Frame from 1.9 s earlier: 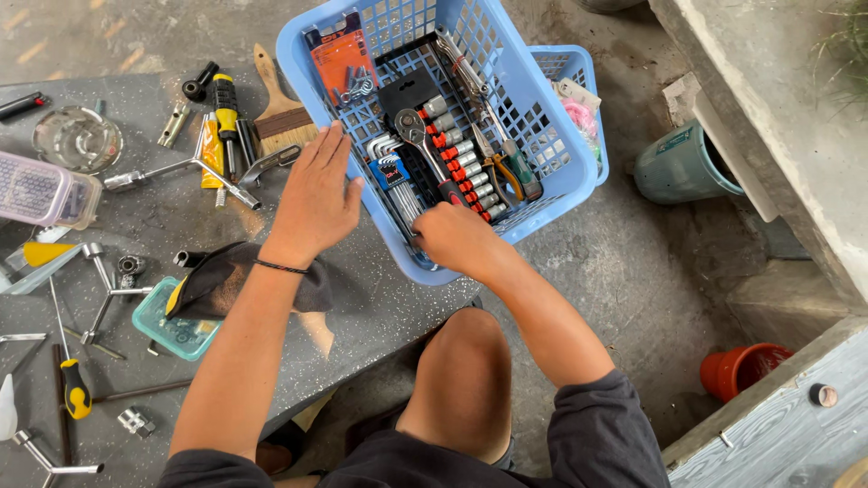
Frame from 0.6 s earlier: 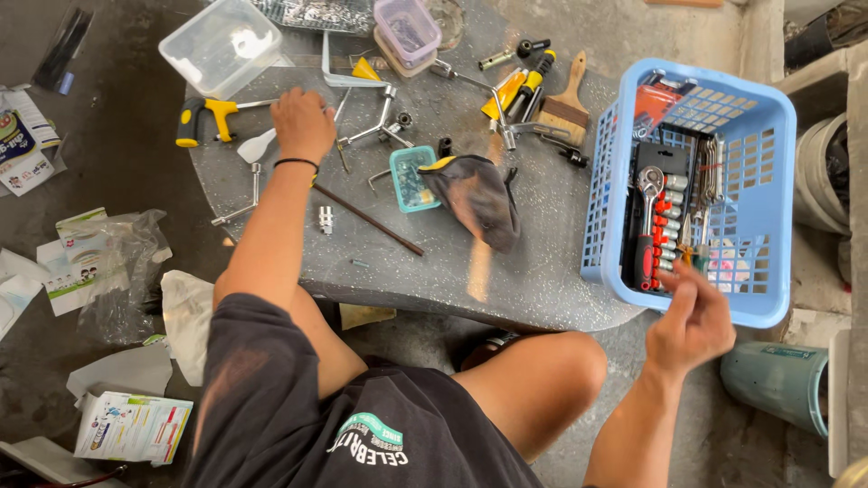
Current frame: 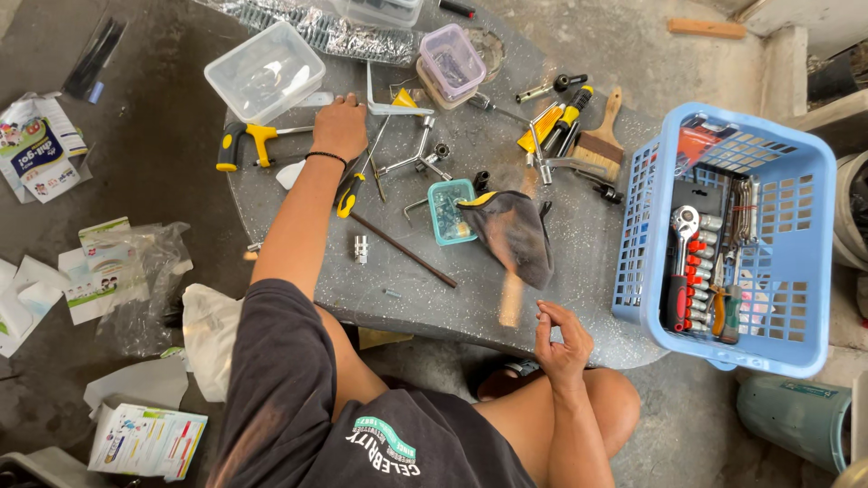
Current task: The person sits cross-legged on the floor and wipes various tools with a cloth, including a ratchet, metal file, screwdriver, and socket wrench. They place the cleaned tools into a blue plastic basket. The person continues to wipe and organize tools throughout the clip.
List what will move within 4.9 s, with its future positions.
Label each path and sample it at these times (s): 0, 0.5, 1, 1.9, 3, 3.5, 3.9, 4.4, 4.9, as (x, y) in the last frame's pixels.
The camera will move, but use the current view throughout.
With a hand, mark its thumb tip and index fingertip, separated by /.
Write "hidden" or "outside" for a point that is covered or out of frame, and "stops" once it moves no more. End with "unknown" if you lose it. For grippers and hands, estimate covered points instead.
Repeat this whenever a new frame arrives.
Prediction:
flat steel ruler: (325, 99) (332, 111) (348, 117) (369, 116) (606, 213) (582, 233) (539, 284) (510, 227) (572, 267)
gray and yellow cloth: (513, 233) (513, 233) (513, 233) (513, 233) (517, 268) (515, 292) (553, 275) (565, 278) (551, 276)
left hand: (356, 127)/(361, 110) (310, 103)/(310, 100) (345, 126)/(330, 109) (271, 149)/(265, 140) (515, 263)/(512, 264) (504, 290)/(502, 288) (465, 336)/(457, 339) (440, 305)/(442, 317) (507, 314)/(498, 315)
right hand: (546, 312)/(543, 307) (544, 314)/(541, 307) (539, 313)/(538, 307) (526, 304)/(526, 295) (526, 277)/(520, 258) (527, 261)/(517, 259) (579, 246)/(563, 242) (580, 246)/(573, 255) (582, 252)/(570, 249)

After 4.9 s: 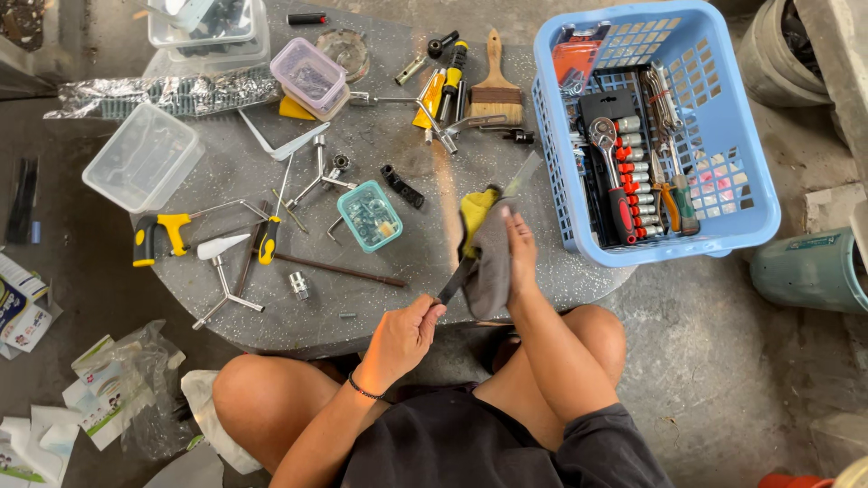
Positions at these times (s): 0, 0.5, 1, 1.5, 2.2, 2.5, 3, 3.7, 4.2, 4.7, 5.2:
flat steel ruler: (481, 241) (471, 258) (443, 245) (474, 219) (450, 277) (447, 218) (408, 201) (323, 199) (233, 195) (344, 203) (371, 201)
gray and yellow cloth: (486, 252) (477, 264) (428, 315) (442, 293) (484, 247) (420, 318) (438, 319) (434, 319) (478, 283) (475, 202) (475, 202)
left hand: (441, 309)/(434, 313) (425, 312)/(424, 315) (417, 295)/(412, 299) (424, 303)/(423, 313) (409, 338)/(411, 350) (401, 296)/(402, 298) (411, 250)/(418, 247) (344, 222)/(351, 217) (243, 203)/(253, 194) (334, 196)/(359, 206) (356, 205)/(389, 213)
right hand: (505, 217)/(495, 219) (495, 219)/(479, 225) (433, 273)/(426, 269) (446, 262)/(446, 252) (507, 204)/(503, 201) (416, 284)/(414, 276) (417, 293)/(412, 291) (409, 291)/(405, 292) (463, 258)/(466, 252) (435, 271)/(438, 265) (419, 296)/(420, 292)

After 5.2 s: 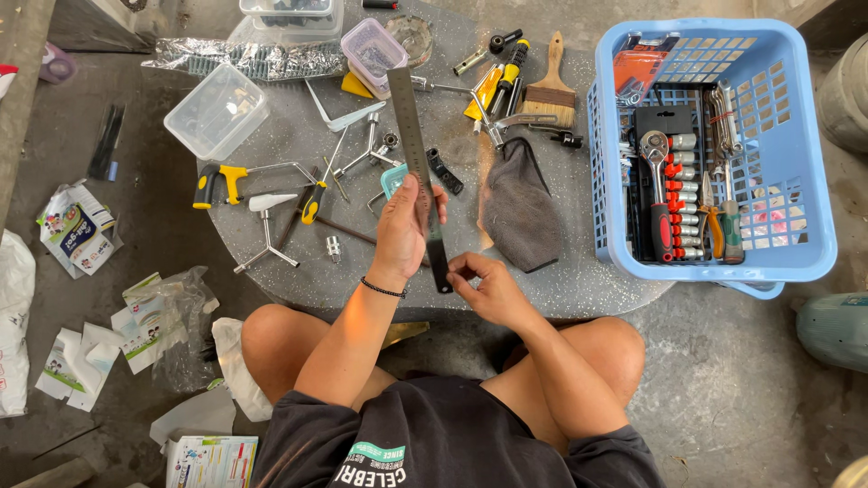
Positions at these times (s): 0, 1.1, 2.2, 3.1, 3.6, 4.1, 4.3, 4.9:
flat steel ruler: (419, 179) (462, 166) hidden hidden hidden hidden hidden hidden
left hand: (405, 180)/(435, 192) (441, 180)/(459, 177) (567, 252)/(570, 223) (566, 252)/(569, 224) (563, 248)/(565, 220) (557, 250)/(558, 222) (551, 260)/(552, 232) (367, 203)/(361, 192)
right hand: (452, 279)/(453, 275) (499, 263)/(494, 248) (659, 220)/(658, 182) (630, 230)/(613, 202) (634, 217)/(627, 206) (634, 217)/(627, 210) (641, 211)/(634, 203) (521, 247)/(519, 238)

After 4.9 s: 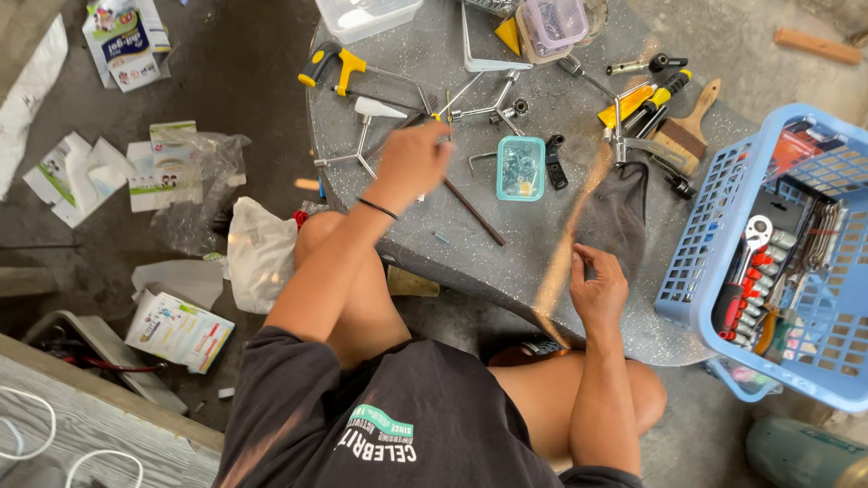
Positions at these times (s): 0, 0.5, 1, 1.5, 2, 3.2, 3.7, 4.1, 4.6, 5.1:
gray and yellow cloth: (613, 220) (613, 220) (613, 220) (613, 220) (594, 253) (549, 251) (541, 254) (589, 253) (541, 255) (534, 256)
yellow and black screwdriver: (445, 108) (445, 108) (427, 127) (427, 128) (441, 123) (571, 256) (536, 272) (553, 264) (570, 264) (588, 256)
left hand: (451, 147)/(447, 133) (414, 154)/(396, 143) (421, 160)/(402, 145) (420, 154)/(401, 145) (429, 146)/(425, 142) (553, 267)/(543, 271) (518, 292)/(512, 276) (513, 272)/(511, 283) (546, 275)/(531, 279) (549, 285)/(548, 270)
right hand: (578, 254)/(580, 245) (563, 257)/(593, 246) (570, 258)/(596, 243) (588, 256)/(626, 245) (593, 258)/(611, 254) (565, 264)/(558, 256) (574, 255)/(566, 249) (623, 254)/(617, 242) (572, 265)/(566, 246) (566, 261)/(552, 245)

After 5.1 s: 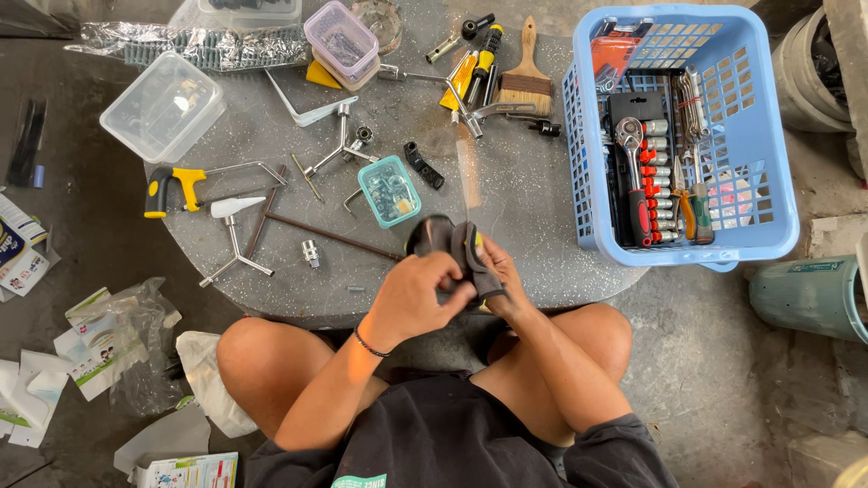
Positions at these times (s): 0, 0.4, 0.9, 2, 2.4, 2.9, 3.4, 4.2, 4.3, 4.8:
gray and yellow cloth: (454, 252) (449, 283) (462, 270) (460, 279) (477, 290) (513, 250) (461, 251) (491, 242) (494, 239) (492, 228)
yellow and black screwdriver: (477, 241) (425, 244) (425, 236) (430, 232) (463, 257) (402, 234) (462, 255) (427, 286) (411, 274) (474, 234)
left hand: (458, 282)/(449, 270) (419, 219)/(437, 226) (445, 245)/(444, 230) (455, 236)/(445, 236) (479, 269)/(470, 251) (411, 234)/(412, 232) (462, 270)/(455, 279) (420, 299)/(403, 308) (402, 289)/(400, 295) (468, 257)/(465, 241)
right hand: (482, 245)/(465, 235) (454, 283)/(450, 252) (482, 252)/(479, 238) (464, 269)/(474, 255) (490, 257)/(482, 254) (544, 220)/(533, 221) (473, 247)/(467, 254) (528, 203)/(520, 199) (525, 196)/(519, 192) (495, 243)/(514, 216)

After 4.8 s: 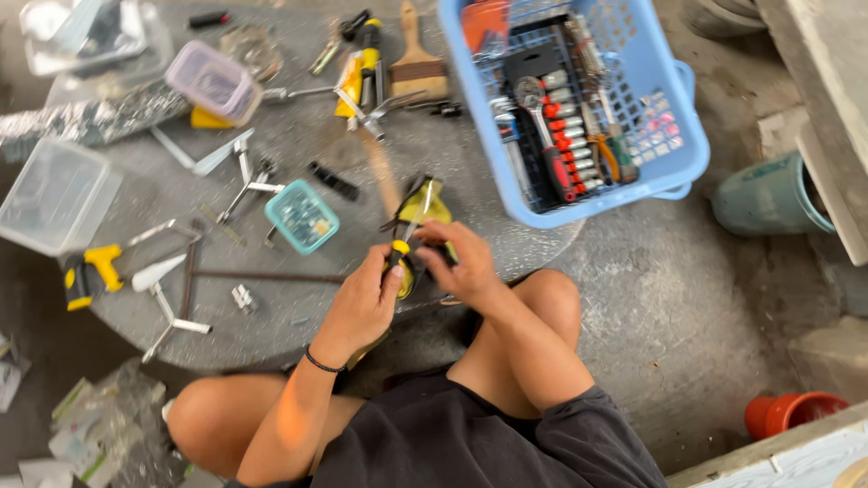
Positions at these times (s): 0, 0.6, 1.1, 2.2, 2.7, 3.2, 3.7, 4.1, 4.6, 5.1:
yellow and black screwdriver: (401, 245) (466, 241) (507, 249) (623, 141) (621, 145) (634, 149) stops
chrome Y-shaped socket wrench: (174, 323) (174, 323) (174, 323) (174, 323) (174, 323) (174, 323) (174, 323) (174, 323) (192, 318) (175, 319)
left hand: (397, 270)/(392, 255) (454, 256)/(453, 242) (507, 260)/(504, 238) (452, 267)/(450, 259) (452, 267)/(450, 260) (451, 276)/(453, 266) (247, 298)/(238, 286) (191, 311)/(177, 311) (212, 306)/(190, 307) (195, 324)/(192, 315)
right hand: (421, 249)/(429, 219) (477, 271)/(490, 243) (511, 256)/(509, 235) (622, 154)/(637, 133) (619, 150)/(646, 138) (531, 193)/(532, 191) (434, 240)/(439, 235) (441, 232)/(453, 221) (425, 238)/(432, 216) (435, 232)/(438, 218)

